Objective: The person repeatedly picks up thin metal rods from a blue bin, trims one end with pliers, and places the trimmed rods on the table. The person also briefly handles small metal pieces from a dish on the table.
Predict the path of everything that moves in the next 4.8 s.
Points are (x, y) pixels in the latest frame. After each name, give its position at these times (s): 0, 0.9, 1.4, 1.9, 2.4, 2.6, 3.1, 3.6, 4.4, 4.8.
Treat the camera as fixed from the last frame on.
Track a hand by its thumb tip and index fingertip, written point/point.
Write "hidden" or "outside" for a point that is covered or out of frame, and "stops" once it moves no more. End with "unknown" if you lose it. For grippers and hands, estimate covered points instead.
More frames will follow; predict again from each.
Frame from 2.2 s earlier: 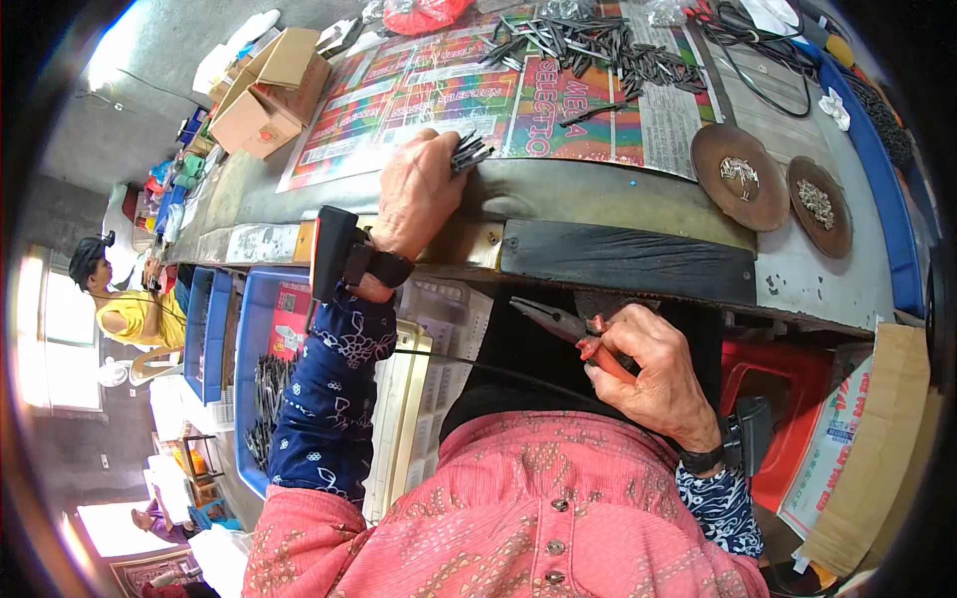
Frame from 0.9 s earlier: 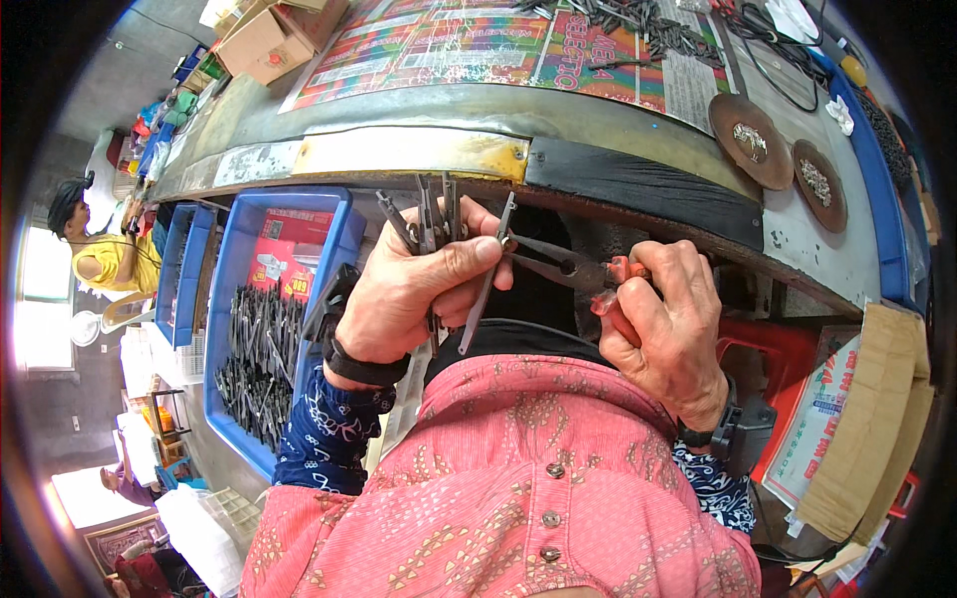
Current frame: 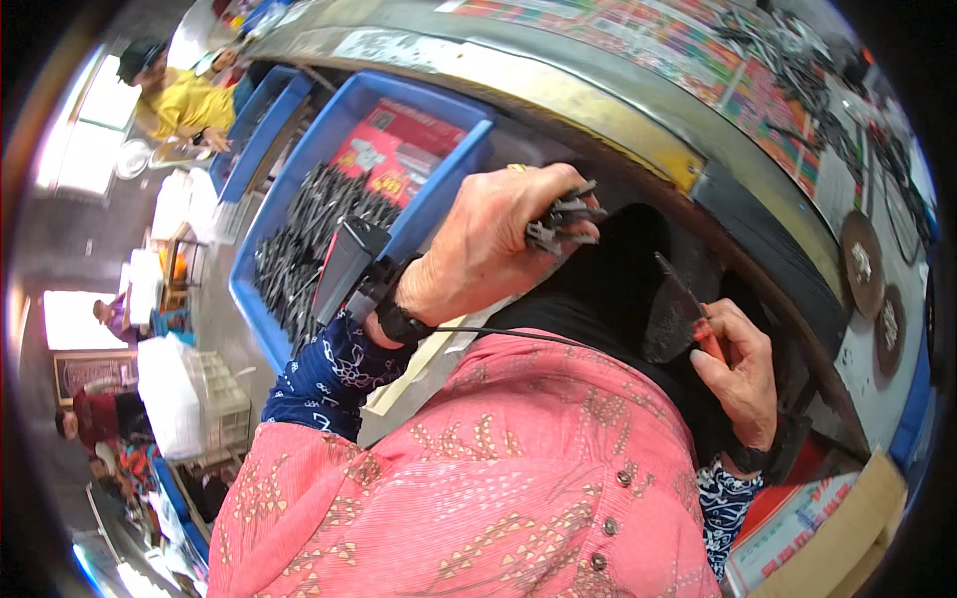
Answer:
red-handled pliers: (697, 318) (661, 290) (741, 285) (900, 314) (892, 383) (894, 378) (896, 387) stops
bundle of thin black rods: (559, 221) (336, 191) (337, 187) hidden hidden hidden hidden hidden hidden hidden
left hand: (581, 228)/(580, 202) (362, 183)/(329, 174) (357, 188)/(337, 170) (371, 173)/(350, 145) (482, 154)/(483, 114) (524, 159)/(536, 124) (695, 171)/(713, 157) (724, 188)/(735, 179) (770, 123)/(775, 118) (779, 127)/(775, 123)
right hand: (694, 359)/(705, 343) (670, 327)/(670, 305) (732, 325)/(745, 301) (884, 330)/(889, 334) (885, 384)/(888, 395) (885, 378)/(888, 391) (855, 322)/(876, 313) (830, 296)/(856, 283) (835, 297)/(854, 287) (840, 300)/(850, 301)

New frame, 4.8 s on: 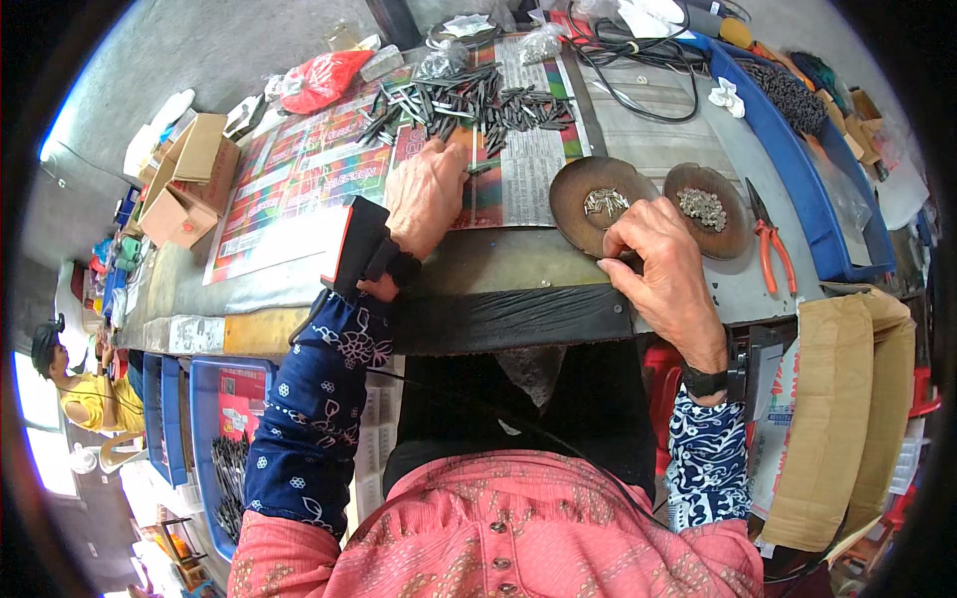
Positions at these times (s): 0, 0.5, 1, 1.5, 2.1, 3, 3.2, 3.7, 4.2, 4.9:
thin black rod: (473, 172) (499, 205) (504, 329) (503, 360) (495, 360) (495, 361) (498, 367) (518, 350) (496, 328) (503, 329)
tiny metal pin: hidden (617, 247) (532, 312) (519, 334) (504, 344) (504, 345) (508, 344) hidden hidden hidden
left hand: (459, 169)/(454, 170) (485, 215)/(481, 210) (502, 330)/(512, 317) (503, 365)/(513, 344) (492, 374)/(496, 347) (490, 370)/(496, 348) (491, 379)/(497, 358) (500, 353)/(515, 327) (483, 342)/(493, 324) (496, 341)/(503, 318)
right hand: (610, 262)/(620, 253) (622, 250)/(632, 244) (539, 314)/(547, 302) (526, 337)/(536, 328) (511, 346)/(519, 339) (506, 347)/(518, 337) (510, 347)/(511, 330) (532, 339)/(535, 326) (687, 230)/(699, 204) (681, 231)/(689, 220)

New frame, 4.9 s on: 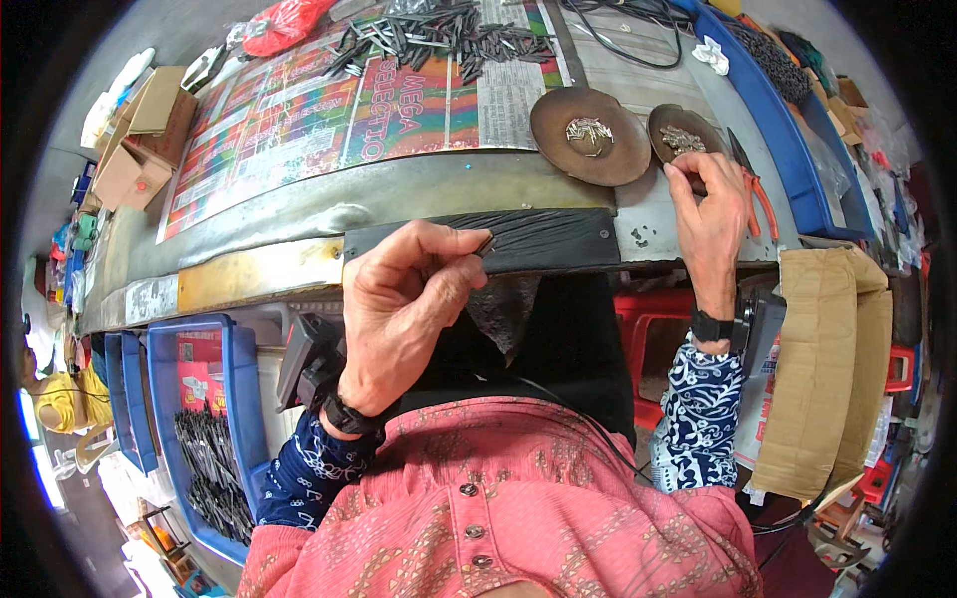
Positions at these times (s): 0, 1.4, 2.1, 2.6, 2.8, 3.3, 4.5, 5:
thin black rod: (484, 247) (464, 288) (452, 284) (449, 283) (451, 284) (444, 284) (446, 289) (430, 286)
small silver metal fitting: (667, 164) (471, 291) (456, 290) (454, 286) (454, 281) (448, 282) (453, 291) (438, 287)
left hand: (475, 265)/(482, 240) (454, 303)/(462, 284) (441, 309)/(450, 282) (440, 305)/(447, 282) (443, 303)/(447, 284) (435, 295)/(439, 281) (436, 304)/(439, 283) (423, 297)/(427, 274)
right hand: (665, 167)/(673, 158) (472, 293)/(494, 268) (463, 293)/(478, 275) (456, 289)/(475, 262) (452, 292)/(472, 266) (450, 293)/(461, 276) (439, 282)/(467, 230) (476, 224)/(501, 184)

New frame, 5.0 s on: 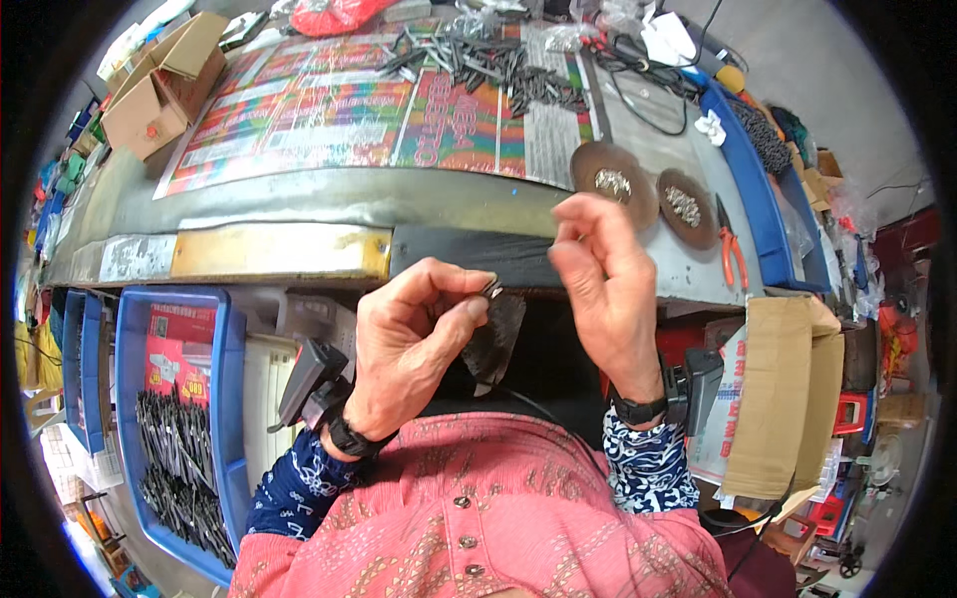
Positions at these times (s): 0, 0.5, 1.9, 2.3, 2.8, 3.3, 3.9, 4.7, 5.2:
thin black rod: (487, 290) (441, 233) (442, 236) (440, 236) (498, 253) (504, 274) (503, 296) (501, 300) (514, 282)
small silver metal fitting: (495, 292) (449, 230) (449, 232) (446, 232) hidden hidden hidden hidden hidden
short black tip piece: hidden hidden hidden (582, 124) (531, 255) (518, 285) (521, 282) (516, 284) (538, 263)
left hand: (480, 298)/(486, 279) (439, 247)/(441, 230) (439, 248)/(440, 235) (439, 246)/(439, 230) (496, 264)/(498, 249) (504, 287)/(502, 267) (492, 303)/(490, 297) (495, 315)/(487, 313) (507, 298)/(503, 290)
right hand: (542, 242)/(562, 213) (596, 129)/(600, 129) (571, 118)/(578, 116) (586, 108)/(582, 106) (547, 238)/(542, 228) (518, 268)/(521, 259) (539, 257)/(542, 258) (523, 260)/(526, 261) (571, 266)/(581, 236)

